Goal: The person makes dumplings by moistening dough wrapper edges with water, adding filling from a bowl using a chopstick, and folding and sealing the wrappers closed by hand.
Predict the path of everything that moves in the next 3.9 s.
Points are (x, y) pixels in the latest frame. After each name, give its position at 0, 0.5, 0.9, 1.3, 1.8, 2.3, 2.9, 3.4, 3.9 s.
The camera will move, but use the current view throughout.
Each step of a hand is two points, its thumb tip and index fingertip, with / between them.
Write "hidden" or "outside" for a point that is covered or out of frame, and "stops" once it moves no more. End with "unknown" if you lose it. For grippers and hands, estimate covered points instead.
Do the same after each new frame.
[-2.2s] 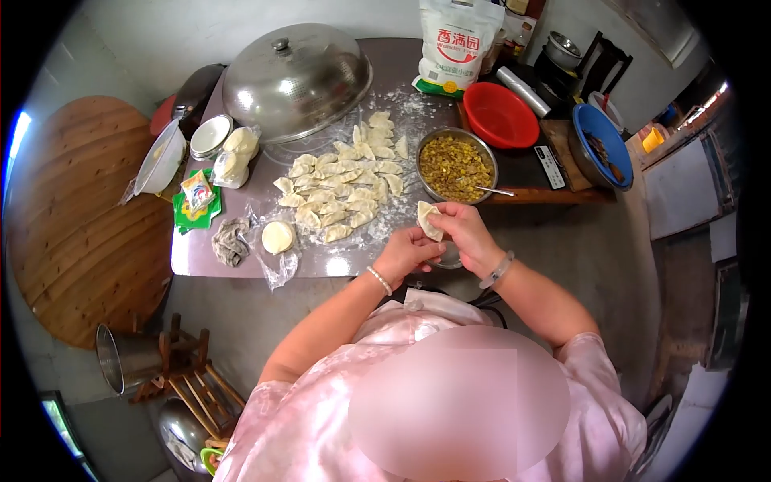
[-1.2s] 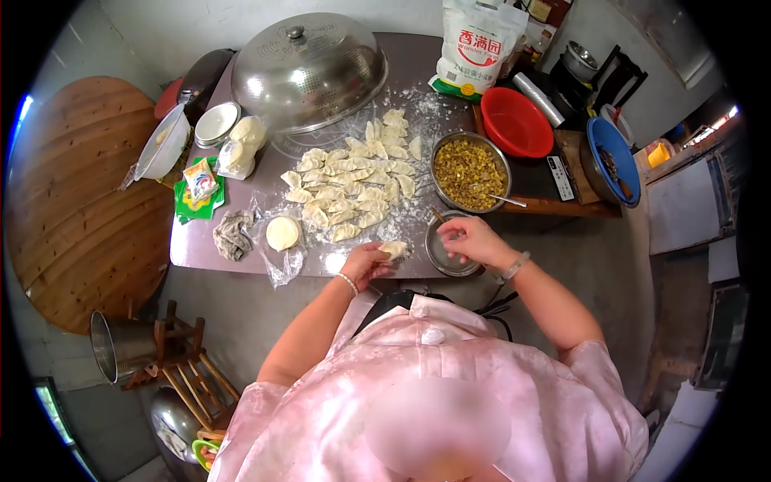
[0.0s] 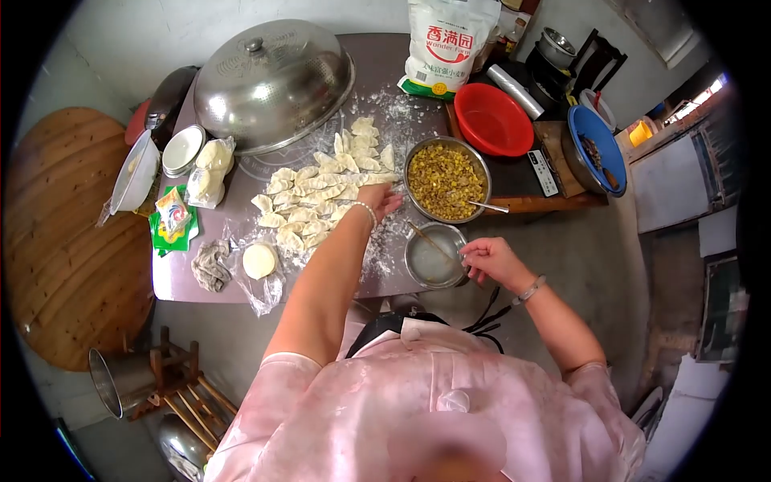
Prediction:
round dumpling wrapper: (259, 260) (259, 260) (259, 260) (259, 260) (259, 260) (259, 259) (258, 258) (261, 256) (367, 274)
left hand: (386, 184)/(390, 188) (350, 246)/(355, 248) (277, 284)/(278, 282) (244, 266)/(243, 267) (243, 268)/(242, 265) (258, 272)/(250, 264) (264, 273)/(261, 269) (243, 246)/(247, 246) (354, 254)/(357, 252)
right hand: (468, 259)/(461, 254) (462, 262)/(457, 257) (455, 248)/(452, 254) (451, 254)/(447, 257) (452, 257)/(447, 259) (451, 259)/(446, 261) (451, 261)/(447, 262) (431, 261)/(427, 258) (379, 269)/(371, 260)

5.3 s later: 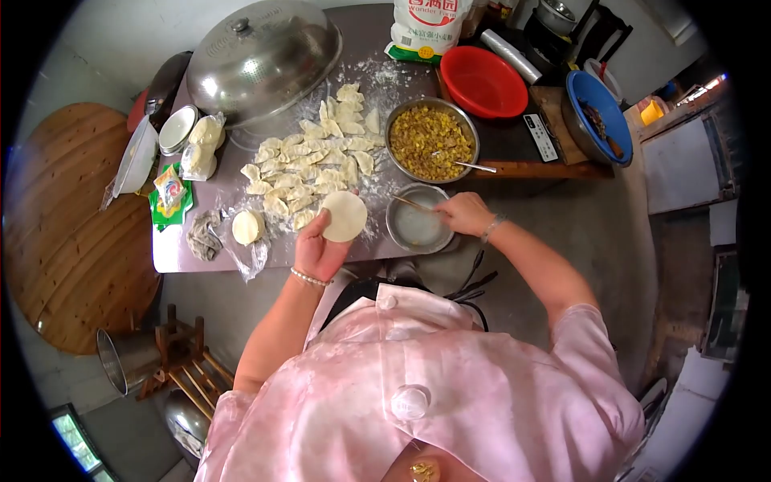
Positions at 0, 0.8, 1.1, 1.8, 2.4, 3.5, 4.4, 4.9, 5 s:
wooden chopstick: (424, 207) (445, 209) (441, 209) (439, 214) (429, 210) (417, 212) (426, 216) (436, 208) (437, 208)
round dumpling wrapper: (343, 216) (392, 210) (403, 211) (388, 216) (405, 218) (401, 202) (384, 195) stops
left hand: (326, 210)/(341, 190) (375, 198)/(399, 189) (385, 198)/(410, 189) (368, 202)/(392, 190) (401, 219)/(417, 201) (351, 183)/(407, 182) (326, 179)/(389, 172) (325, 183)/(389, 178) unknown
right hand: (445, 220)/(437, 213) (474, 223)/(462, 212) (469, 225)/(458, 212) (458, 219)/(451, 214) (457, 224)/(445, 212) (453, 227)/(438, 213) (461, 229)/(448, 217) (469, 221)/(454, 210) (469, 220)/(455, 210)

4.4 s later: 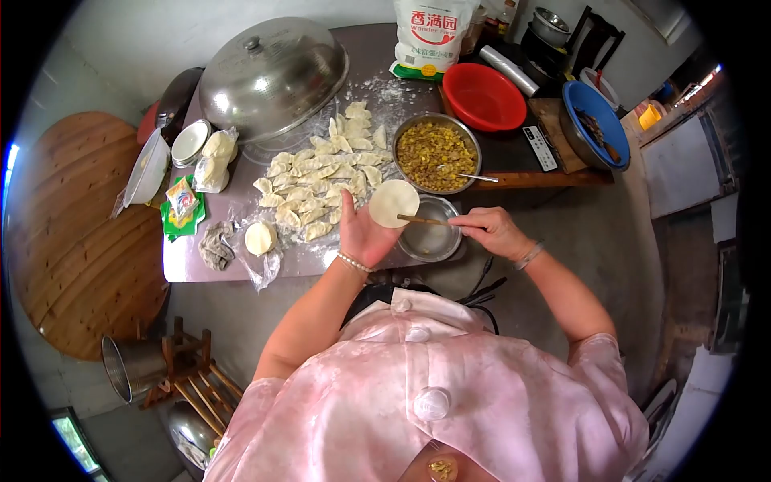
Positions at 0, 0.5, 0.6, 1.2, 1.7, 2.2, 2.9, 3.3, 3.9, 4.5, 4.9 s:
round dumpling wrapper: (394, 204) (395, 207) (394, 207) (387, 207) (378, 208) (383, 210) (382, 214) (380, 214) (381, 213) (389, 211) (400, 195)
metal spoon: (475, 177) (475, 177) (475, 177) (475, 177) (475, 177) (475, 177) (464, 159) (451, 164) (451, 168) (455, 175) (465, 172)
right hand: (466, 233)/(454, 222) (474, 226)/(460, 216) (473, 225)/(460, 216) (472, 227)/(462, 221) (438, 223)/(440, 223) (462, 193)/(470, 190) (479, 166)/(479, 173) (462, 173)/(463, 176) (460, 170)/(458, 171) (466, 174)/(464, 179) (476, 171)/(473, 175)

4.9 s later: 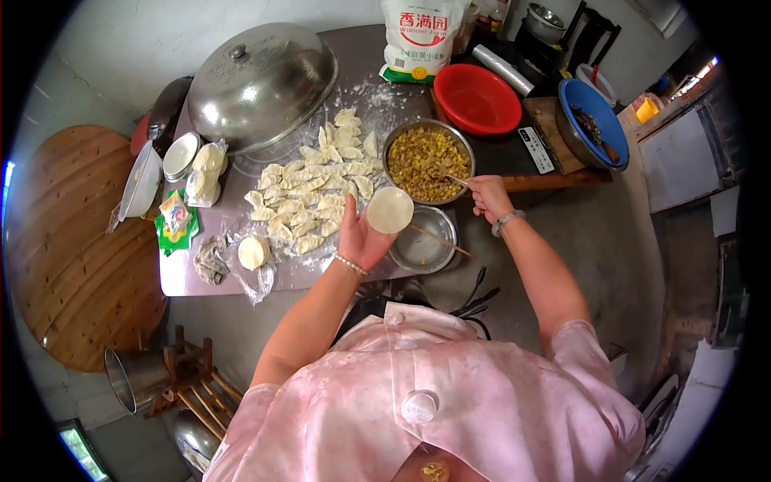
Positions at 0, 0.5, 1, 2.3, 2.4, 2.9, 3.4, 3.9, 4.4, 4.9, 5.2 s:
round dumpling wrapper: (389, 210) (399, 180) (409, 181) (407, 178) (406, 179) (399, 184) (406, 209) (410, 229) (408, 239) (413, 234) (417, 234)
metal spoon: (458, 181) (441, 176) (439, 182) (439, 176) (439, 176) (454, 189) (461, 209) stops
left hand: (346, 194)/(392, 190) (364, 165)/(403, 158) (382, 166)/(409, 158) (383, 165)/(407, 157) unknown
right hand: (469, 180)/(466, 184) (462, 179)/(457, 184) (455, 193)/(453, 184) (460, 187)/(454, 185) (460, 186)/(453, 185) (465, 191)/(464, 195) (449, 208)/(440, 198) (434, 233)/(435, 227) (430, 231)/(434, 229) (432, 223)/(437, 224) (429, 232)/(428, 219)

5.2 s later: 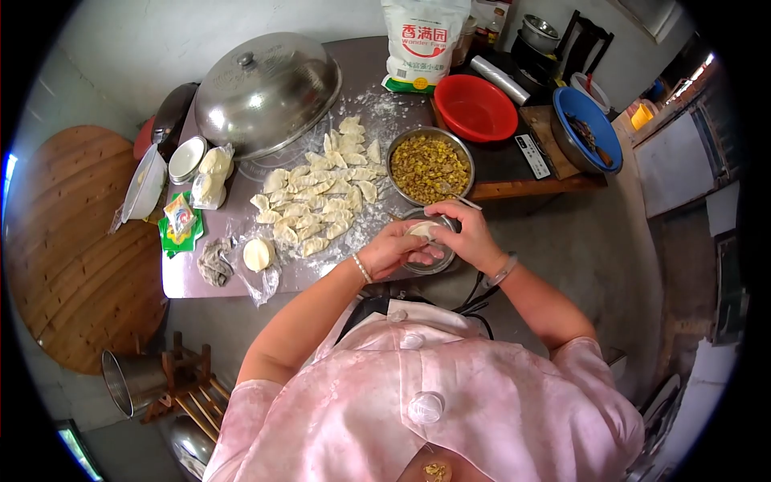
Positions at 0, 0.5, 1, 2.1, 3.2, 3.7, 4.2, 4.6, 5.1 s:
left hand: (426, 239)/(440, 231) (431, 242)/(443, 228) (430, 243)/(443, 223) (417, 236)/(415, 221) (416, 232)/(412, 217) (411, 235)/(411, 219) (416, 235)/(418, 225) (411, 229)/(412, 220) (417, 235)/(416, 230)
right hand: (434, 228)/(432, 216) (431, 228)/(431, 225) (432, 227)/(430, 215) (438, 216)/(436, 217) (427, 225)/(428, 221) (428, 236)/(427, 204) (426, 236)/(427, 228) stops

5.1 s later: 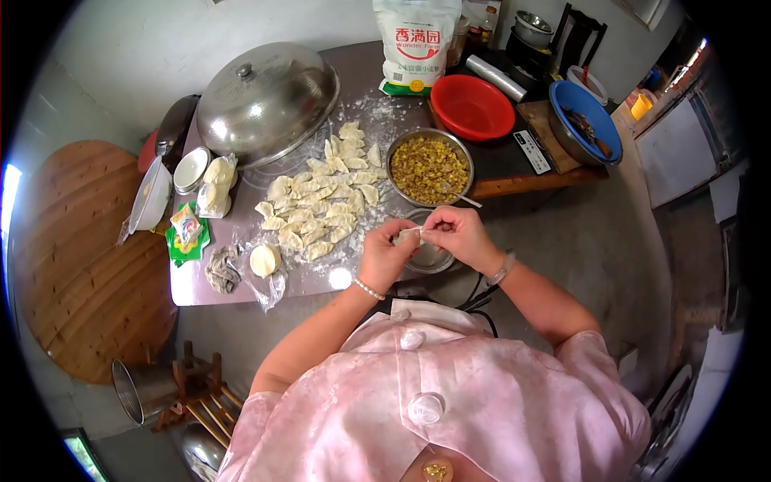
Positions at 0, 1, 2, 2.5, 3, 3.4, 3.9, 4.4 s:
round dumpling wrapper: (411, 235) (415, 233) (415, 236) (416, 237) (409, 235) (393, 234) (396, 239) (390, 243)
left hand: (416, 233)/(416, 228) (418, 233)/(415, 225) (423, 239)/(416, 214) (418, 237)/(417, 232) (408, 242)/(407, 227) (383, 242)/(381, 227) (381, 238)/(383, 233) (380, 244)/(380, 240)
right hand: (425, 233)/(427, 230) (431, 230)/(432, 227) (428, 231)/(426, 228) (426, 235)/(429, 229) (413, 227)/(412, 217) (395, 234)/(393, 229) (393, 238)/(394, 235) (388, 243)/(391, 240)

